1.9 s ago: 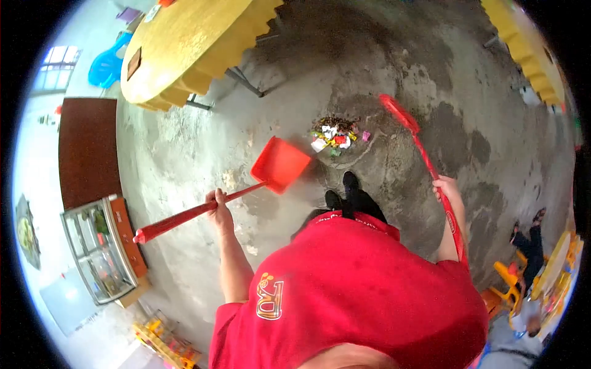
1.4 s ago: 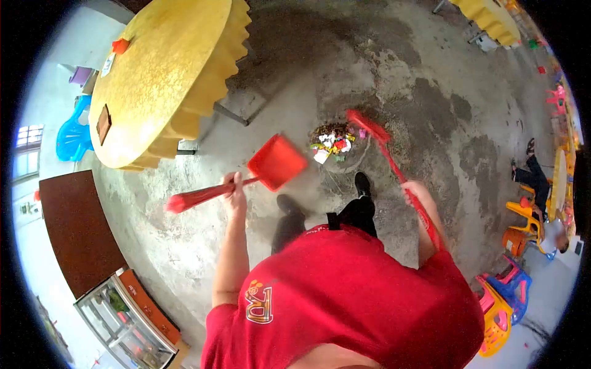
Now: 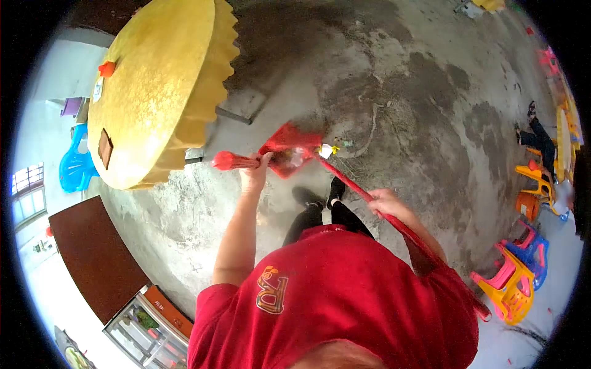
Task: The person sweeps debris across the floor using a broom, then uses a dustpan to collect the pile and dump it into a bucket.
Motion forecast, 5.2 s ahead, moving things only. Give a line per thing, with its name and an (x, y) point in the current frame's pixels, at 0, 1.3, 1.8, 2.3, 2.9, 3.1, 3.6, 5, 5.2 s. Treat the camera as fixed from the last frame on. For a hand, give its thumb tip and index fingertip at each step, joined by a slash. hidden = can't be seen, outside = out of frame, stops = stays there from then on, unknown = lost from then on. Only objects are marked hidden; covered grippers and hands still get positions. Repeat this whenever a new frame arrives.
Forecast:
red broom: (356, 188) (366, 188) (370, 158) (355, 137) (364, 173) (372, 173) (349, 182) (338, 238) (320, 267)
red long-handled dustpan: (284, 151) (288, 168) (287, 163) (280, 172) (282, 177) (283, 183) (270, 212) (261, 239) (256, 242)
pile of mixed debris: (295, 157) (291, 161) (291, 160) (288, 165) (288, 169) (287, 174) (283, 187) (276, 203) (276, 207)
left hand: (268, 157)/(262, 162) (274, 184)/(268, 186) (270, 188)/(264, 188) (264, 196)/(261, 200) (255, 211)/(254, 211) (261, 217)/(259, 216) (257, 230)/(255, 232) (250, 251)/(248, 251) (246, 253)/(244, 253)
right hand: (372, 205)/(365, 198) (384, 207)/(380, 201) (382, 174)/(378, 170) (364, 155)/(359, 144) (388, 194)/(379, 182) (388, 194)/(380, 186) (359, 199)/(353, 189) (346, 255)/(343, 247) (335, 282)/(331, 270)

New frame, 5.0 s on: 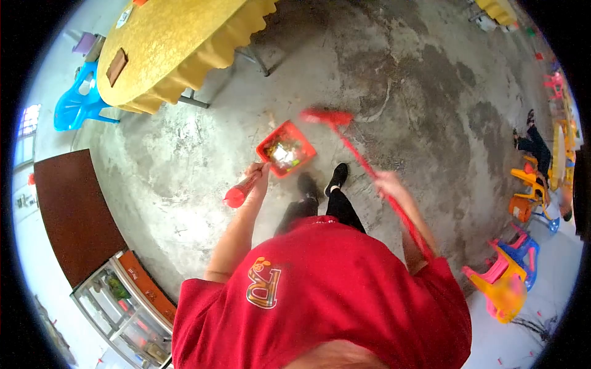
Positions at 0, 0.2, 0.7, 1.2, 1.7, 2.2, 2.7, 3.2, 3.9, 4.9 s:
red broom: (366, 166) (348, 194) (340, 172) (356, 149) (331, 195) (411, 161) (462, 139) (497, 118) (523, 97) (541, 82)
red long-handled dustpan: (284, 151) (278, 153) (265, 162) (253, 173) (247, 177) (278, 158) (389, 97) (458, 31) (511, 35) hidden
pile of mixed debris: (284, 153) (281, 157) (268, 162) (254, 174) (250, 180) (277, 162) (361, 104) (427, 40) (491, 37) (526, 50)
left hand: (268, 165)/(263, 168) (264, 164)/(258, 167) (246, 180)/(244, 183) (223, 209)/(221, 211) (217, 211)/(217, 214) (214, 177)/(220, 184) (320, 36)/(318, 51) outside outside unknown
right hand: (375, 185)/(370, 178) (365, 211)/(359, 199) (355, 187)/(347, 177) (368, 170)/(361, 160) (352, 211)/(343, 200) (419, 186)/(415, 178) (463, 159)/(462, 160) (497, 132)/(495, 131) (524, 103)/(522, 103) (542, 86)/(541, 85)

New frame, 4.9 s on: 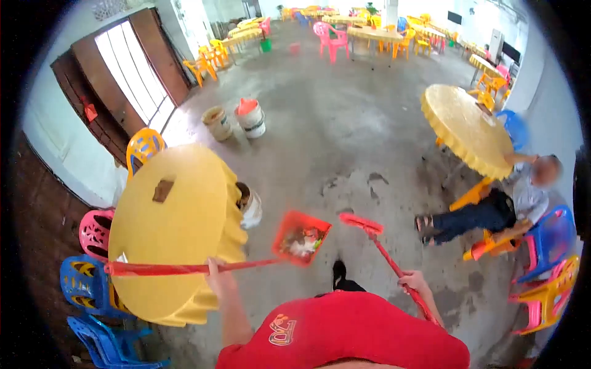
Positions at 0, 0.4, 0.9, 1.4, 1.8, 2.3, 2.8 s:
red broom: (392, 264) (355, 165) (328, 108) (304, 77) (288, 72) (285, 69) (290, 59)
red long-handled dustpan: (298, 241) (283, 141) (247, 88) (221, 64) (207, 65) (207, 81) (226, 55)
pile of mixed debris: (302, 243) (286, 169) (252, 115) (217, 89) (201, 80) (216, 81) hidden
left hand: (209, 257)/(211, 259) (204, 157)/(209, 161) (197, 92)/(198, 94) (194, 58)/(194, 61) (224, 64)/(224, 65) (248, 81)/(248, 82) (231, 49)/(229, 50)
right hand: (402, 278)/(400, 277) (362, 172)/(360, 173) (335, 112)/(334, 113) (309, 77)/(309, 79) (294, 72)/(294, 74) (291, 66)/(291, 68) (295, 57)/(295, 59)

